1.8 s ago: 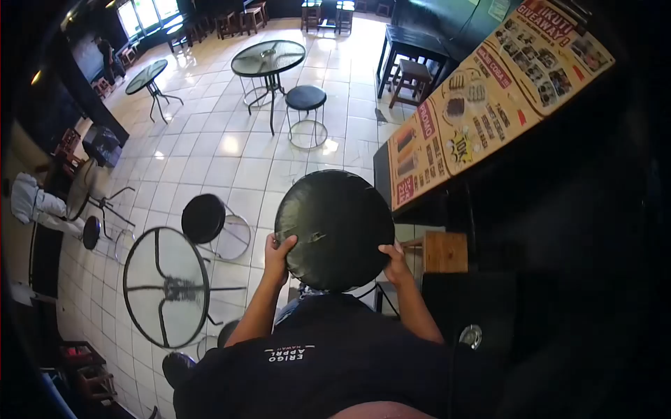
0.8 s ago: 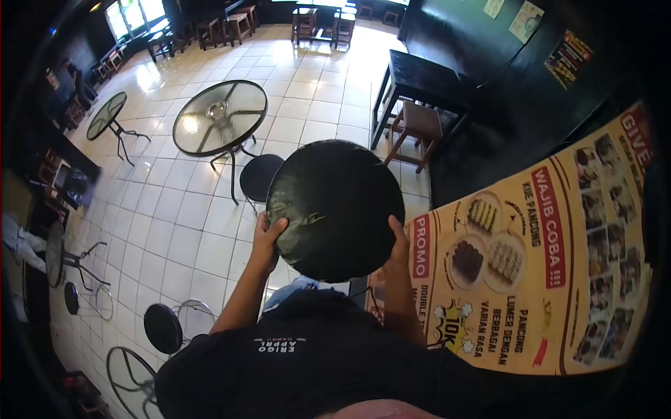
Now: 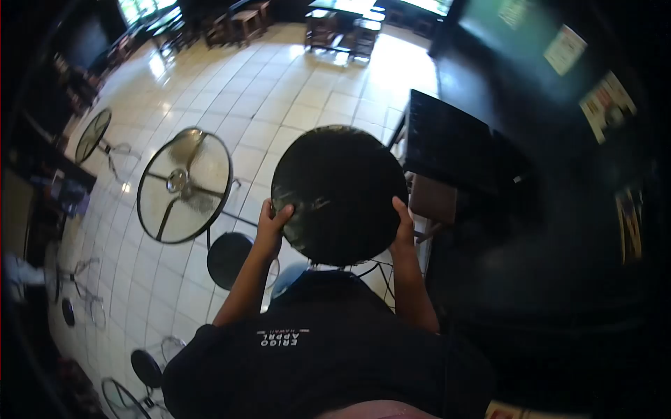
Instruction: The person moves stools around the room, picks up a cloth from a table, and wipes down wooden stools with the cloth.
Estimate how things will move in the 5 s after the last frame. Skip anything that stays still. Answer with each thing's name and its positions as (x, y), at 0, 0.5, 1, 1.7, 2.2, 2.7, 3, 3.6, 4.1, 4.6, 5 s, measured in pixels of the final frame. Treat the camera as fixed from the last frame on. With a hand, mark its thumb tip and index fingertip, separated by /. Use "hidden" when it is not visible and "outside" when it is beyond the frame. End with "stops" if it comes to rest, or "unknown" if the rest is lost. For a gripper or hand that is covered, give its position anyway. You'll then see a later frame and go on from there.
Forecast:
round black padded stool with chrome legs: (339, 195) (301, 116) (274, 99) (269, 114) (276, 145) (275, 163) (275, 165) (269, 158) stops
left hand: (290, 204)/(286, 198) (275, 131)/(269, 142) (263, 113)/(260, 130) (279, 120)/(276, 132) (284, 154)/(282, 161) (287, 168)/(286, 178) (285, 169)/(284, 180) (290, 155)/(286, 172) (289, 131)/(283, 144) (270, 85)/(262, 92) (257, 49)/(250, 53)
right hand: (397, 196)/(387, 188) (338, 97)/(332, 102) (292, 72)/(290, 79) (266, 89)/(265, 97) (279, 123)/(276, 125) (272, 144)/(271, 147) (271, 145)/(269, 150) (268, 132)/(266, 139) (266, 109)/(261, 116) (263, 80)/(256, 84) (251, 46)/(246, 49)

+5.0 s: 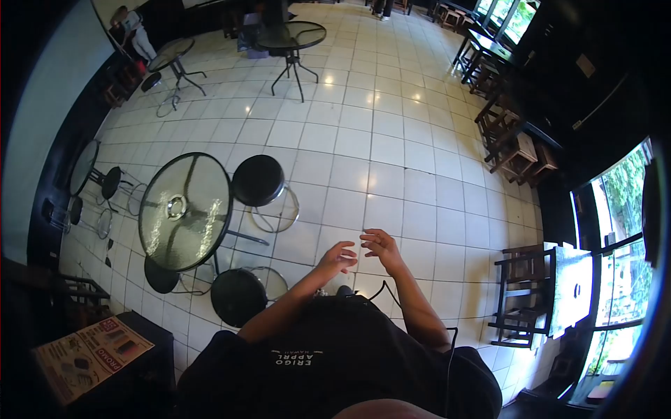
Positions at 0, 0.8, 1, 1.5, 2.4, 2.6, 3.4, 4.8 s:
round black padded stool with chrome legs: (258, 180) (258, 180) (258, 180) (258, 180) (258, 180) (258, 180) (254, 179) (237, 157)
left hand: (356, 261)/(355, 245) (344, 123)/(341, 117) (339, 108)/(335, 102) (276, 61)/(278, 63) (244, 138)/(245, 141) (256, 152)/(260, 157) (275, 177)/(289, 185) (210, 139)/(211, 148)
right hand: (369, 243)/(367, 232) (367, 112)/(364, 109) (361, 98)/(359, 98) (288, 43)/(289, 37) (225, 109)/(222, 111) (228, 128)/(224, 131) (252, 169)/(242, 176) (215, 113)/(214, 113)

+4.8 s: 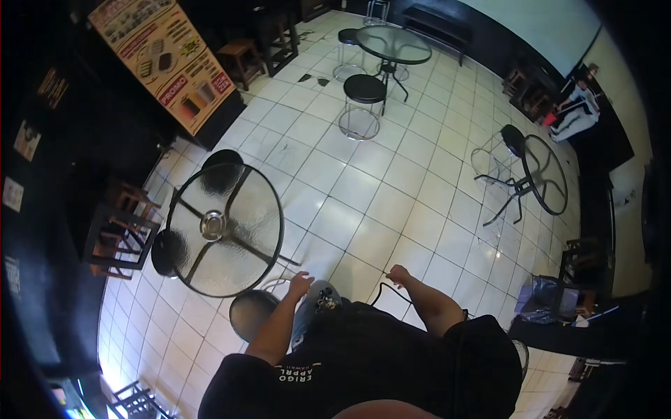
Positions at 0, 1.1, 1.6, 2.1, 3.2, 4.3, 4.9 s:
left hand: (315, 278)/(309, 273) (319, 135)/(315, 140) (279, 79)/(278, 84) (299, 48)/(298, 51) (303, 27)/(302, 28) (331, 6)/(330, 7) outside
right hand: (385, 278)/(390, 275) (367, 134)/(371, 139) (351, 104)/(355, 107) (331, 78)/(333, 82) (334, 30)/(337, 32) (362, 13)/(363, 16) (379, 10)/(380, 13)

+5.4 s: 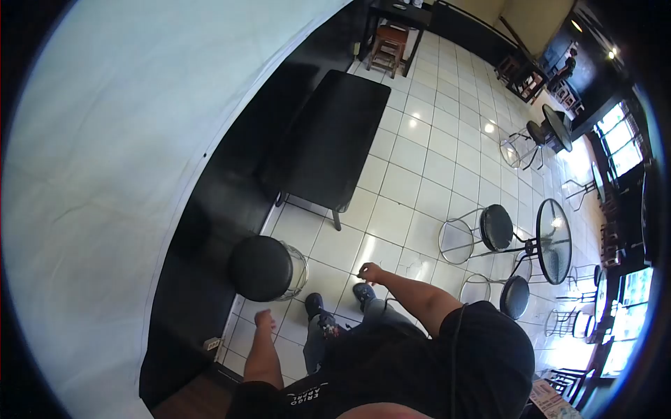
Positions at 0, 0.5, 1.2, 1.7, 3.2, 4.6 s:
round black padded stool with chrome legs: (260, 268) (256, 266) (243, 268) (237, 262) (542, 129) (550, 77)
left hand: (269, 308)/(270, 313) (251, 280)/(237, 283) (232, 286)/(223, 286) (189, 278)/(190, 262) (494, 124)/(487, 118) (529, 69)/(530, 74)
right hand: (356, 276)/(360, 274) (279, 265)/(292, 257) (273, 265)/(288, 256) (310, 261)/(316, 229) (552, 180)/(549, 173) (559, 106)/(561, 113)

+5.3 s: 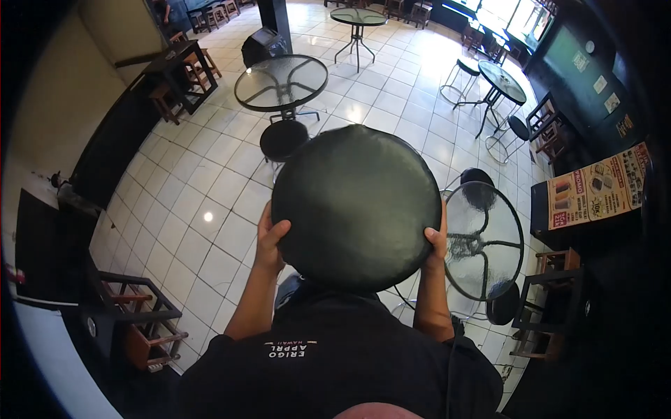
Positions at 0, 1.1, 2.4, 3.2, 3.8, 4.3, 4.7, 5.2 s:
round black padded stool with chrome legs: (355, 208) (411, 68) (367, 28) (335, 44) (328, 61) (325, 75) (324, 79) (323, 83)
left hand: (289, 223)/(291, 195) (382, 47)/(379, 48) (364, 20)/(355, 24) (340, 36)/(334, 44) (335, 53)/(332, 63) (335, 70)/(336, 79) (333, 71)/(337, 80) (331, 74)/(334, 85)
right hand: (432, 230)/(429, 189) (445, 60)/(447, 59) (380, 10)/(377, 10) (333, 23)/(329, 25) (318, 42)/(315, 46) (313, 58)/(306, 62) (312, 65)/(303, 70) (311, 69)/(303, 72)

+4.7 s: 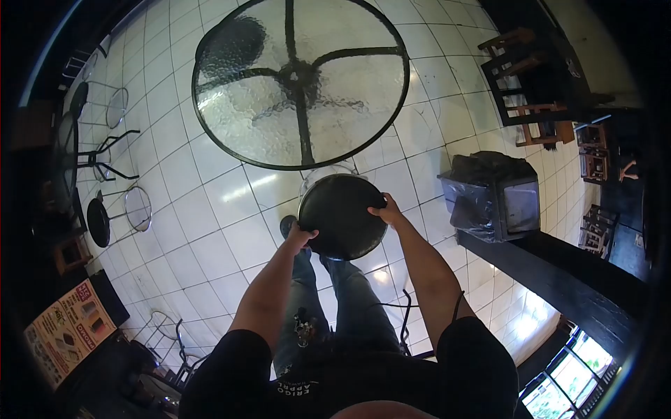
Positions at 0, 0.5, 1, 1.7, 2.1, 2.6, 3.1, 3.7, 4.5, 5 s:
round black padded stool with chrome legs: (342, 217) (333, 208) (329, 212) (328, 223) (330, 225) (327, 216) (327, 216) (327, 216) (327, 216) hidden
left hand: (319, 232)/(303, 223) (309, 218)/(295, 207) (304, 220)/(293, 206) (301, 234)/(280, 217) (309, 243)/(294, 234) (441, 223)/(431, 215) (495, 143)/(485, 136) (498, 31)/(488, 26) outside outside
right hand: (367, 210)/(379, 194) (360, 201)/(372, 188) (356, 208)/(370, 196) (357, 228)/(375, 214) (377, 257)/(381, 243) (477, 235)/(474, 224) (519, 151)/(513, 144) (509, 33)/(504, 33) outside outside

